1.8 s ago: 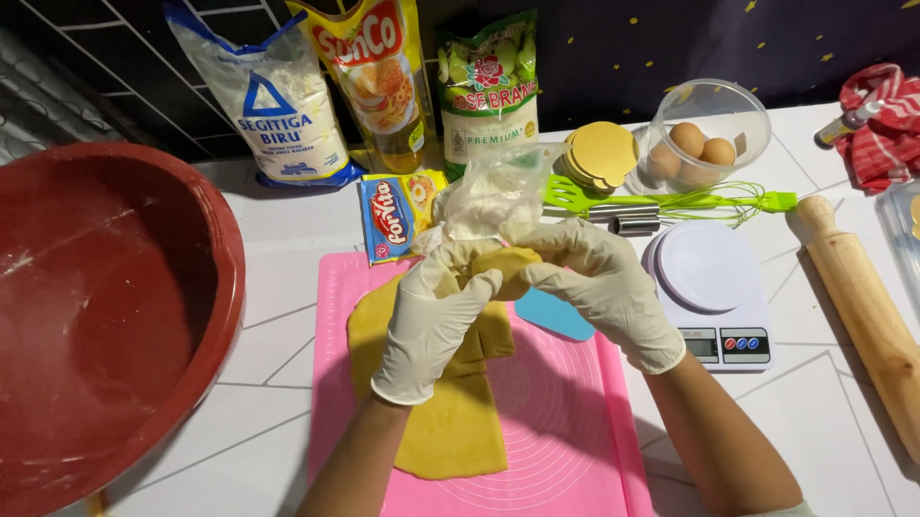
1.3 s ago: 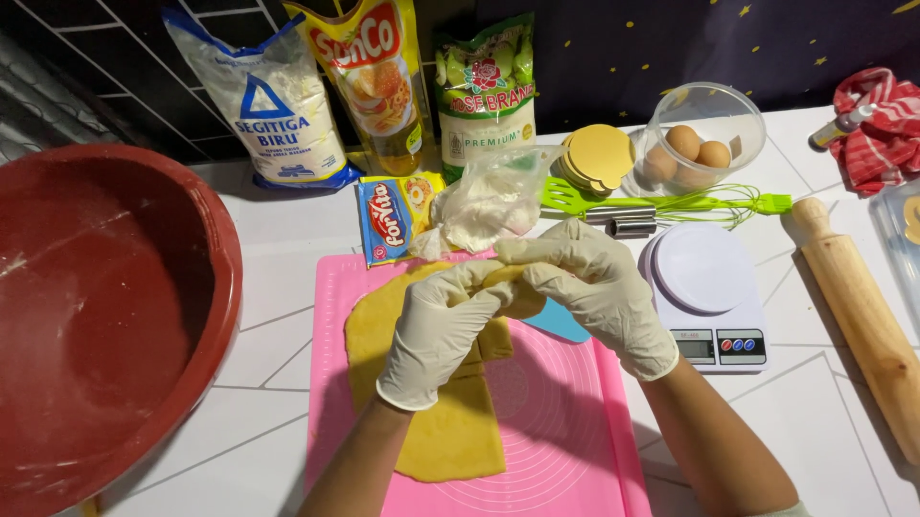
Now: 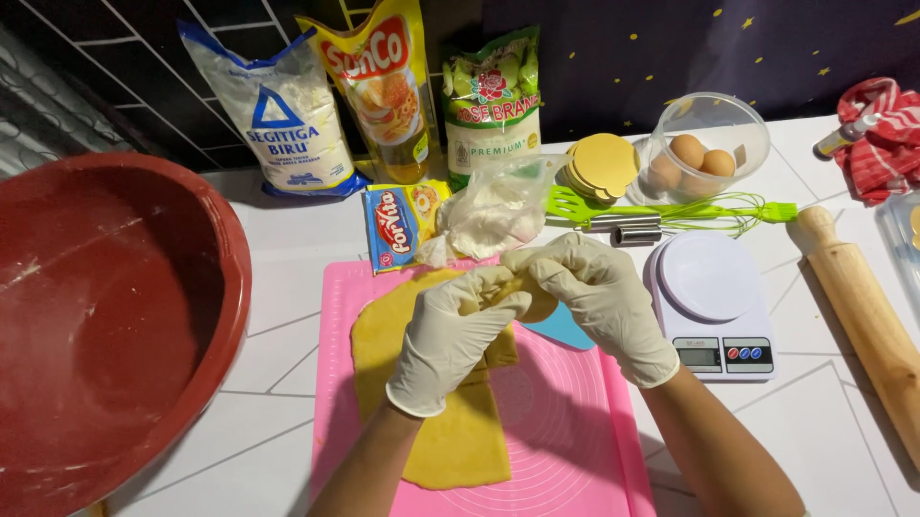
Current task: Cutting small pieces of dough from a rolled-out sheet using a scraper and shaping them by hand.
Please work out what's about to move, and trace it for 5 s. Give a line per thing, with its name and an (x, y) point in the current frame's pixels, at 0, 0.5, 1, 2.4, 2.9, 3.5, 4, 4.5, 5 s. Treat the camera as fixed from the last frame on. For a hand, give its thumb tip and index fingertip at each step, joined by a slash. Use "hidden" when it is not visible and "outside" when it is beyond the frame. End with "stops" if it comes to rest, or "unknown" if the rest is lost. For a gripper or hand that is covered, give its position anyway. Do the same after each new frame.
small yellow dough piece: (526, 297) (519, 279) (518, 283) (519, 283) (518, 280) (528, 299) (513, 288) stops
left hand: (531, 298)/(518, 277) (520, 285)/(509, 260) (525, 280)/(517, 261) (518, 301)/(505, 277) (520, 290)/(499, 268) (513, 303)/(506, 292) (504, 276)/(498, 259) (509, 292)/(498, 269) (513, 287)/(500, 260)
right hand: (534, 264)/(530, 266) (522, 269)/(514, 257) (534, 264)/(525, 253) (517, 279)/(520, 246) (516, 275)/(516, 247) (529, 266)/(526, 267) (512, 277)/(509, 246) (517, 273)/(514, 252) (517, 271)/(518, 248)

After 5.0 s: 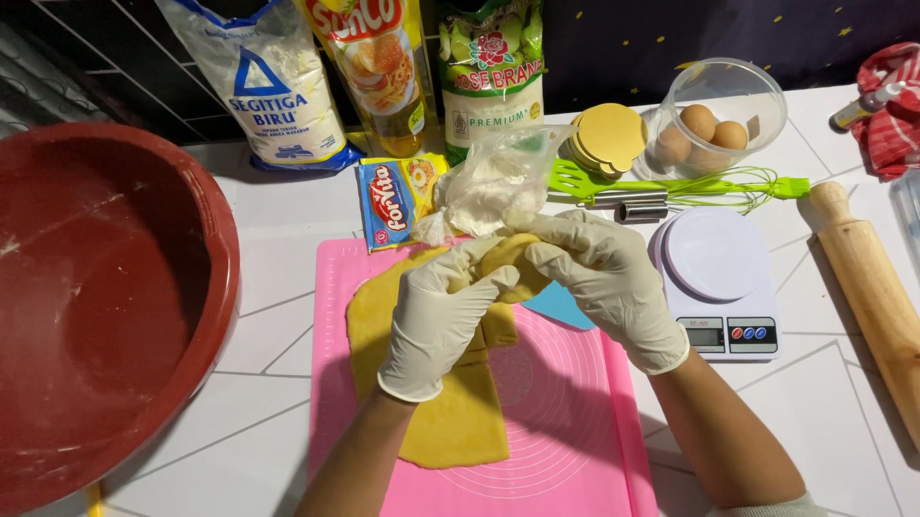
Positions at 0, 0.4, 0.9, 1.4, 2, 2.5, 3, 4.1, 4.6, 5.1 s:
left hand: (514, 266)/(501, 237) (527, 260)/(521, 241) (504, 267)/(495, 245) (523, 274)/(508, 248) (515, 266)/(506, 246) (514, 279)/(502, 252) (517, 256)/(508, 242) (501, 257)/(485, 229) (531, 263)/(521, 240) (504, 269)/(497, 245)
right hand: (519, 249)/(520, 224) (520, 249)/(518, 237) (516, 260)/(517, 222) (514, 267)/(509, 251) (505, 274)/(503, 232) (512, 262)/(509, 223) (511, 262)/(508, 221) (493, 279)/(500, 208) (520, 251)/(526, 216) (497, 274)/(498, 237)

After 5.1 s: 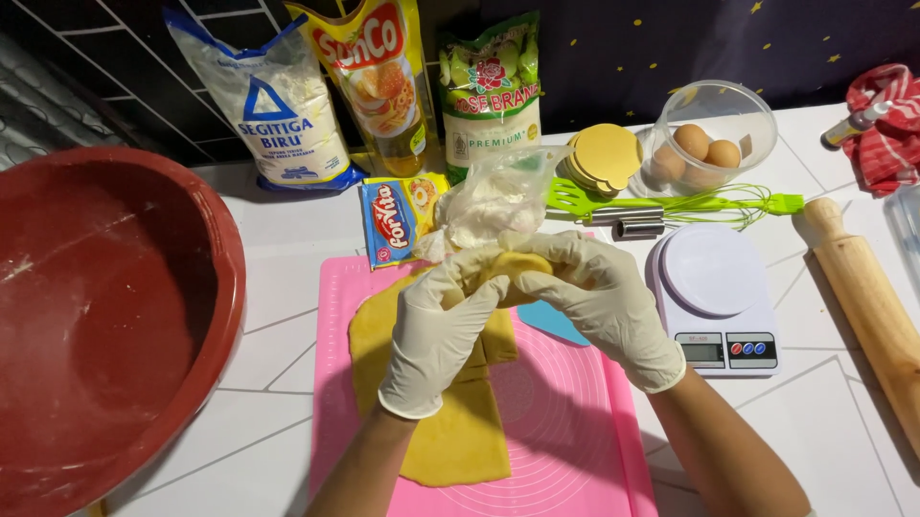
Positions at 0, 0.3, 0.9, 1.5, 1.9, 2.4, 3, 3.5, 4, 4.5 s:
left hand: (501, 284)/(494, 261) (508, 273)/(500, 249) (514, 276)/(511, 255) (508, 282)/(502, 255) (501, 272)/(504, 248) (506, 278)/(502, 241) (514, 297)/(501, 273) (505, 287)/(494, 263) (516, 290)/(497, 252) (529, 304)/(507, 265)
right hand: (494, 290)/(495, 254) (495, 287)/(500, 243) (527, 270)/(525, 253) (508, 278)/(513, 238) (515, 281)/(515, 245) (505, 278)/(506, 237) (505, 282)/(506, 234) (509, 273)/(508, 241) (512, 272)/(512, 238) (518, 271)/(519, 239)

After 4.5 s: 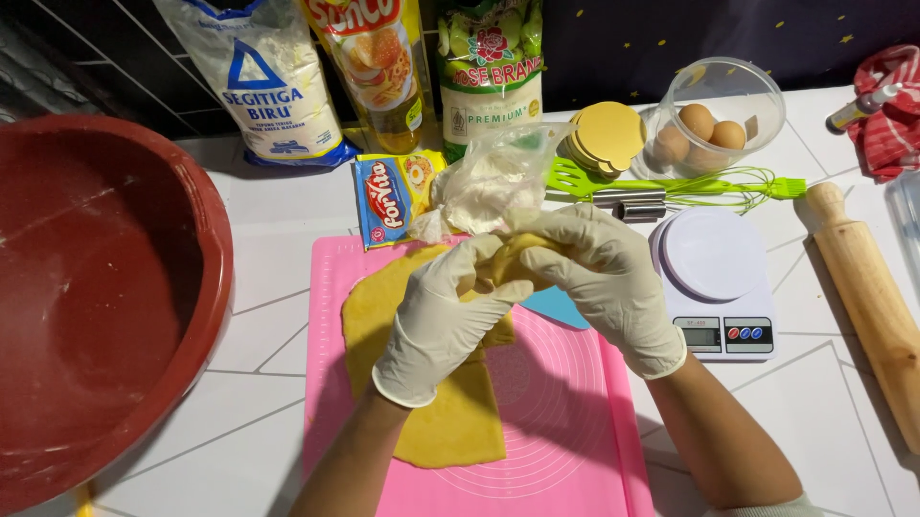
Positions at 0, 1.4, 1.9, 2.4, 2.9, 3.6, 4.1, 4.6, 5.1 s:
small yellow dough piece: (520, 260) (526, 277) (514, 268) (502, 273) (510, 271) (514, 268) (519, 277) (519, 277) (514, 285)
left hand: (530, 288)/(509, 247) (520, 291)/(509, 273) (502, 257)/(494, 241) (505, 268)/(492, 251) (507, 267)/(496, 242) (503, 282)/(491, 258) (510, 271)/(501, 251) (503, 274)/(491, 252) (505, 279)/(496, 260)
right hand: (519, 254)/(521, 221) (518, 264)/(519, 242) (505, 261)/(510, 208) (515, 268)/(513, 228) (512, 262)/(516, 217) (516, 269)/(523, 212) (517, 259)/(522, 220) (521, 256)/(519, 228) (513, 270)/(503, 234)

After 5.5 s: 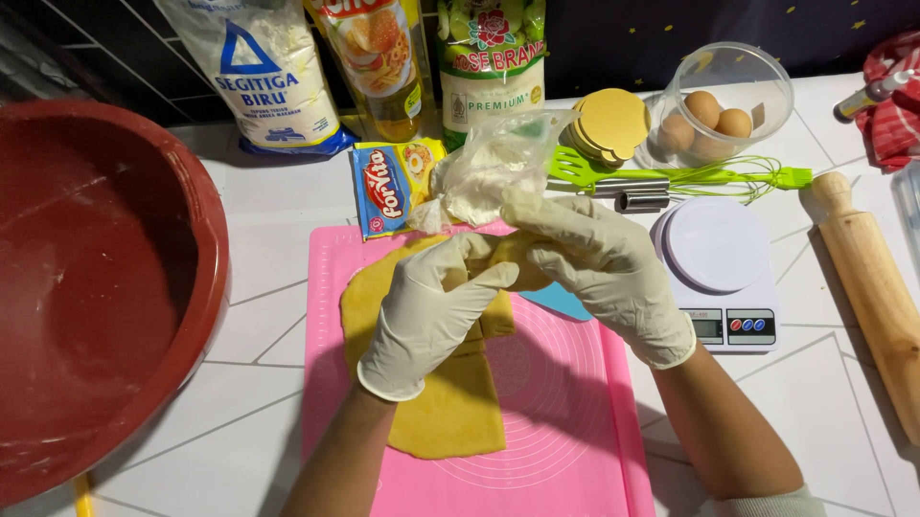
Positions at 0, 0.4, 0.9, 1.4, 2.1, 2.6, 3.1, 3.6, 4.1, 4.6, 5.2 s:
small yellow dough piece: (519, 260) (516, 275) (514, 266) (518, 269) (508, 253) (516, 268) (511, 280) (517, 279) (517, 277) (523, 279) (511, 253)
left hand: (505, 273)/(497, 262) (505, 273)/(496, 265) (502, 275)/(492, 261) (503, 276)/(496, 258) (505, 269)/(497, 242) (505, 277)/(499, 263) (504, 279)/(493, 267) (507, 279)/(501, 268) (526, 281)/(521, 267) (514, 294)/(505, 272) (511, 266)/(499, 235)
right hand: (524, 245)/(523, 208) (515, 257)/(506, 221) (518, 250)/(515, 218) (518, 260)/(506, 220) (522, 241)/(522, 204) (514, 254)/(513, 210) (512, 258)/(500, 227) (516, 265)/(510, 225) (515, 260)/(513, 223) (508, 251)/(506, 236) (524, 238)/(514, 199)

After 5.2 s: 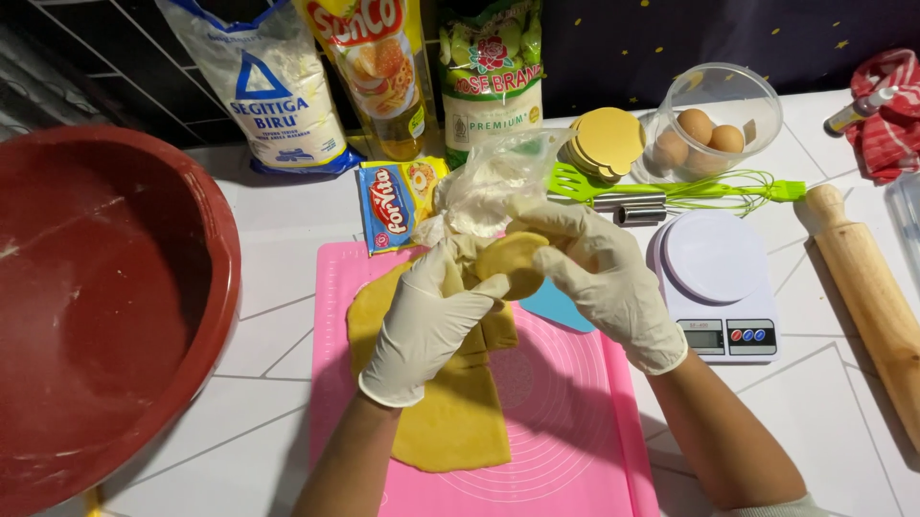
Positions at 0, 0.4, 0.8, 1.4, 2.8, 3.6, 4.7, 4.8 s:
right hand: (524, 250)/(513, 212) (495, 266)/(504, 228) (516, 250)/(513, 214) (521, 243)/(512, 216) (506, 263)/(499, 230) (511, 275)/(514, 214) (500, 260)/(495, 230) (507, 262)/(505, 220)

